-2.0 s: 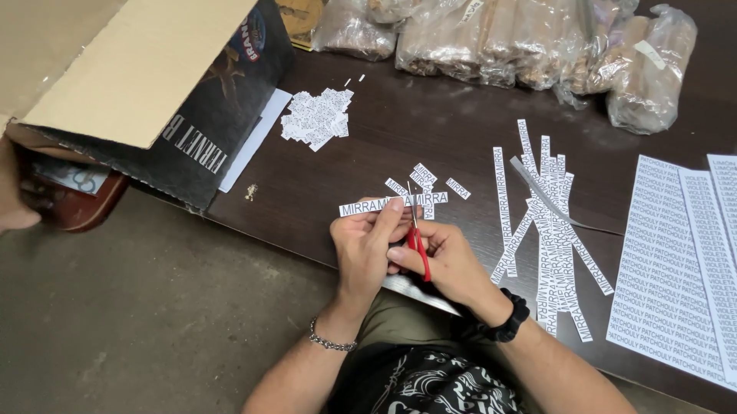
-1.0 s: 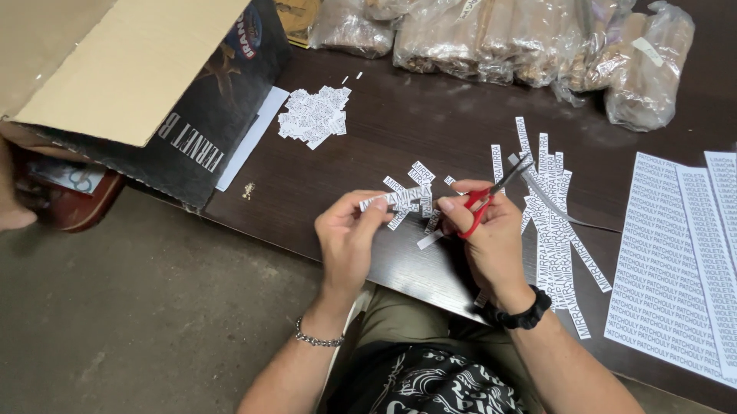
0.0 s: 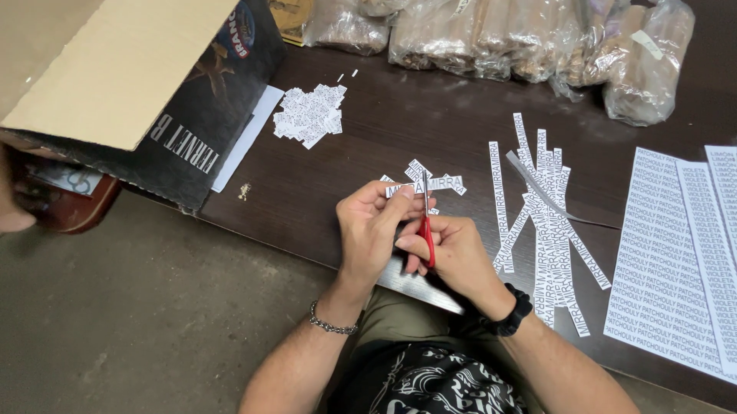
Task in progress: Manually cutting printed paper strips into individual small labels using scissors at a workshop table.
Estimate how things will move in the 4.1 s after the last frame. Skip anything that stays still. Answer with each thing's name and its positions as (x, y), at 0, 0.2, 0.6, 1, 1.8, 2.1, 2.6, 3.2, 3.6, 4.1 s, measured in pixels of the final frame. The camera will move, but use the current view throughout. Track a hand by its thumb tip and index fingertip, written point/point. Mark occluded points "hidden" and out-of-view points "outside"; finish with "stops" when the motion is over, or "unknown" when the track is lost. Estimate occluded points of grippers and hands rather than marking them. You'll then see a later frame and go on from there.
red-handled scissors: (426, 224) (429, 221) (509, 254) (587, 269) (460, 237) (485, 230) (440, 248) (435, 243) (434, 242) (483, 208)
long MIRRA paper strip: (579, 246) (579, 246) (579, 246) (583, 245) (391, 206) (383, 221) (358, 214) (381, 219) (380, 218) (377, 225)
left hand: (414, 188)/(418, 194) (408, 183)/(409, 195) (425, 191)/(404, 201) (522, 179)/(527, 192) (394, 210)/(371, 178) (369, 213)/(319, 179) (388, 190)/(392, 202) (409, 202)/(410, 211) (410, 201)/(410, 208) (424, 212)/(420, 221)
right hand: (397, 240)/(399, 240) (424, 215)/(401, 241) (509, 254)/(474, 262) (583, 279)/(531, 282) (418, 262)/(429, 225) (422, 243)/(436, 227) (414, 281)/(412, 255) (406, 270)/(407, 253) (404, 266)/(405, 253) (433, 217)/(449, 199)

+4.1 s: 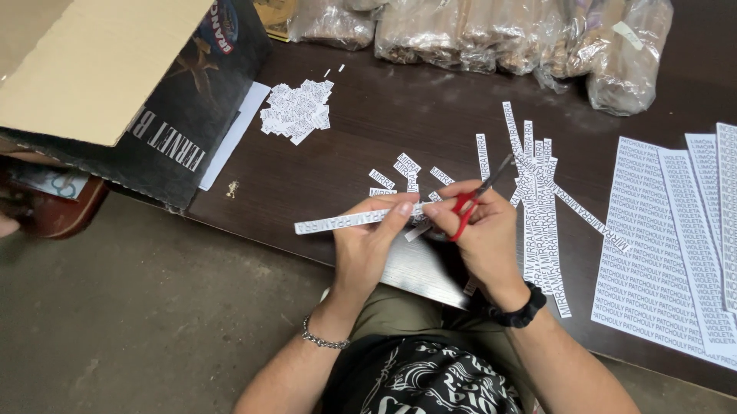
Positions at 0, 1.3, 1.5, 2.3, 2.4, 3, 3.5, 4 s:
red-handled scissors: (472, 199) (421, 231) (446, 215) (414, 233) (418, 230) (417, 227) (469, 199) (417, 239)
long MIRRA paper strip: (366, 217) (363, 203) (363, 204) (386, 187) (392, 192) (393, 196) (393, 211) (397, 182)
left hand: (413, 204)/(410, 213) (395, 194)/(397, 200) (395, 192)/(396, 198) (388, 189)/(397, 196) (397, 193)/(404, 201) (399, 196)/(407, 206) (414, 213)/(418, 213) (387, 186)/(397, 196)
right hand: (423, 209)/(438, 191) (391, 252)/(396, 246) (407, 225)/(414, 208) (391, 263)/(389, 239) (388, 256)/(386, 240) (388, 249)/(388, 240) (423, 209)/(437, 189) (393, 263)/(391, 238)

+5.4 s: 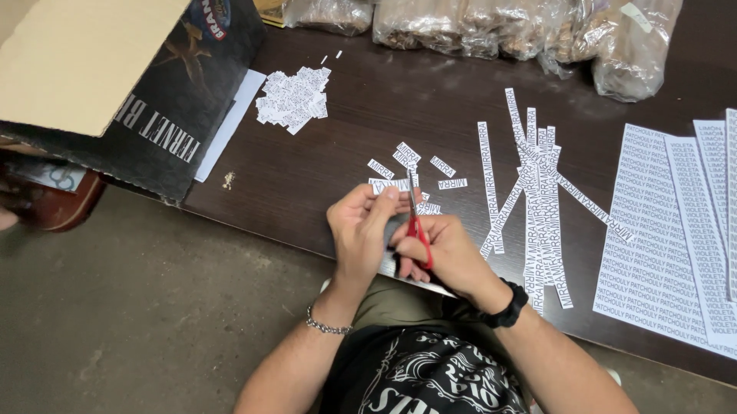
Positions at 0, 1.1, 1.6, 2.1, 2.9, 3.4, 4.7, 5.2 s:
red-handled scissors: (413, 223) (586, 235) (509, 181) (518, 177) (476, 196) (428, 219) (479, 192) (458, 218)
long MIRRA paper strip: (489, 186) (519, 187) (459, 191) (407, 188) (362, 161) (386, 190) (369, 202) (349, 170)
left hand: (395, 185)/(405, 195) (479, 152)/(479, 148) (455, 179)/(470, 147) (374, 172)/(366, 115) (392, 156)/(400, 162) (431, 181)/(430, 188) (436, 206)/(433, 207) (362, 169)/(368, 175)
right hand: (392, 243)/(394, 244) (536, 235)/(537, 225) (466, 201)/(479, 164) (471, 204)/(482, 168) (440, 224)/(449, 197) (405, 240)/(409, 222) (432, 203)/(451, 170) (429, 238)/(422, 212)

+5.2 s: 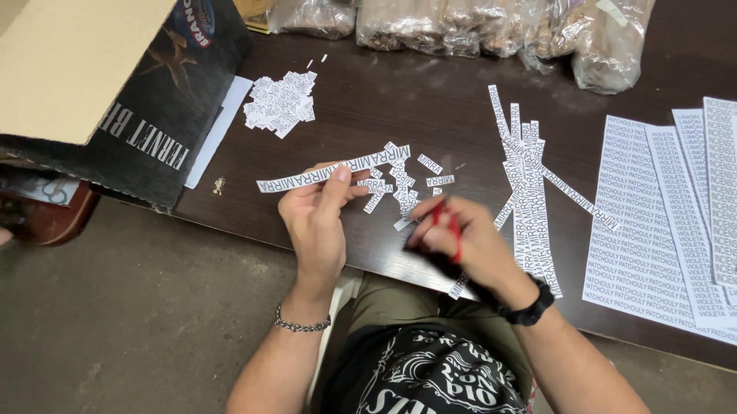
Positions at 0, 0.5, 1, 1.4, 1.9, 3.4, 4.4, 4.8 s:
red-handled scissors: (446, 214) (414, 218) (446, 199) (486, 176) (406, 220) (453, 192) (404, 218) (485, 241)
long MIRRA paper strip: (334, 170) (372, 189) (357, 190) (382, 182) (384, 179) (377, 181) (383, 184) hidden
left hand: (348, 170)/(356, 175) (396, 185)/(399, 198) (389, 186)/(394, 196) (367, 185)/(373, 194) (373, 184)/(381, 190) (365, 183)/(369, 187) (383, 184)/(388, 191) (379, 178)/(360, 208)
right hand: (418, 235)/(411, 210) (388, 241)/(395, 237) (407, 208)/(414, 189) (436, 184)/(452, 160) (385, 243)/(388, 232) (418, 204)/(419, 184) (376, 237)/(378, 234) (481, 227)/(453, 253)

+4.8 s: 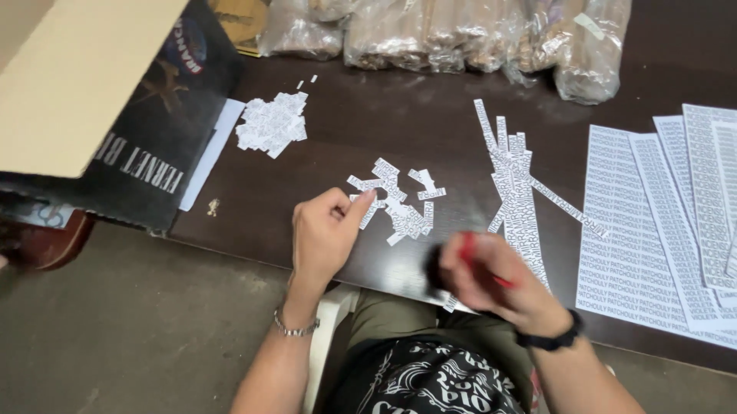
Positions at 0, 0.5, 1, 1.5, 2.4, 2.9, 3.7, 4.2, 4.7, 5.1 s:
red-handled scissors: (474, 253) (629, 313) (477, 327) (517, 310) (415, 245) (413, 239) (433, 224) (405, 236) (406, 235) (458, 198)
long MIRRA paper strip: (495, 224) (495, 224) (448, 315) (427, 294) (345, 220) (351, 216) (330, 201) (361, 208) (344, 211) (370, 214)
left hand: (369, 195)/(352, 224) (458, 344)/(474, 251) (433, 311)/(443, 310) (330, 295)/(341, 247) (390, 200)/(393, 203) (388, 203)/(391, 206) (352, 193)/(356, 197) (383, 203)/(385, 209) (383, 200)/(383, 206) (387, 213)/(390, 213)
right hand: (470, 239)/(444, 266) (648, 335)/(576, 323) (452, 322)/(447, 305) (473, 290)/(478, 280) (393, 275)/(392, 251) (387, 263)/(396, 258) (401, 241)/(398, 222) (372, 259)/(382, 258) (377, 255)/(379, 249) (416, 211)/(427, 188)

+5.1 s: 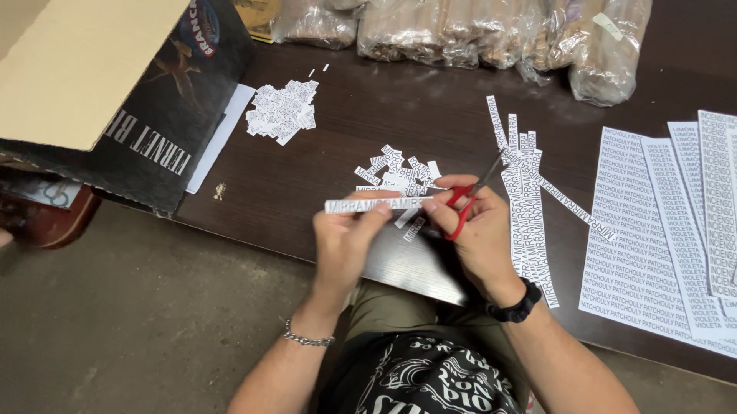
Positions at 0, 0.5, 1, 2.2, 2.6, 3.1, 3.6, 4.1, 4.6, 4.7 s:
red-handled scissors: (469, 193) (406, 237) (408, 238) (466, 200) (405, 242) (406, 238) (493, 271) (651, 338) (649, 355) (642, 349)
long MIRRA paper strip: (380, 205) (387, 200) (389, 204) (389, 215) (388, 192) (392, 202) hidden hidden hidden hidden
long MIRRA paper strip: (562, 198) (562, 198) (562, 198) (562, 198) (562, 198) (562, 198) (562, 198) (562, 198) (597, 230) (498, 162)
left hand: (398, 204)/(400, 205) (392, 200)/(397, 216) (403, 203)/(407, 214) (397, 215)/(401, 210) (376, 195)/(383, 202) (386, 205)/(391, 214) (408, 224)/(396, 237) (513, 222)/(519, 214) (569, 200)/(577, 211) (568, 201)/(574, 210)
right hand: (425, 204)/(437, 182) (373, 256)/(373, 245) (372, 254)/(382, 255) (418, 211)/(433, 190) (381, 269)/(377, 243) (375, 255)/(378, 253) (515, 268)/(454, 296) (688, 385)/(589, 356) (675, 380)/(592, 372) (665, 374)/(585, 366)

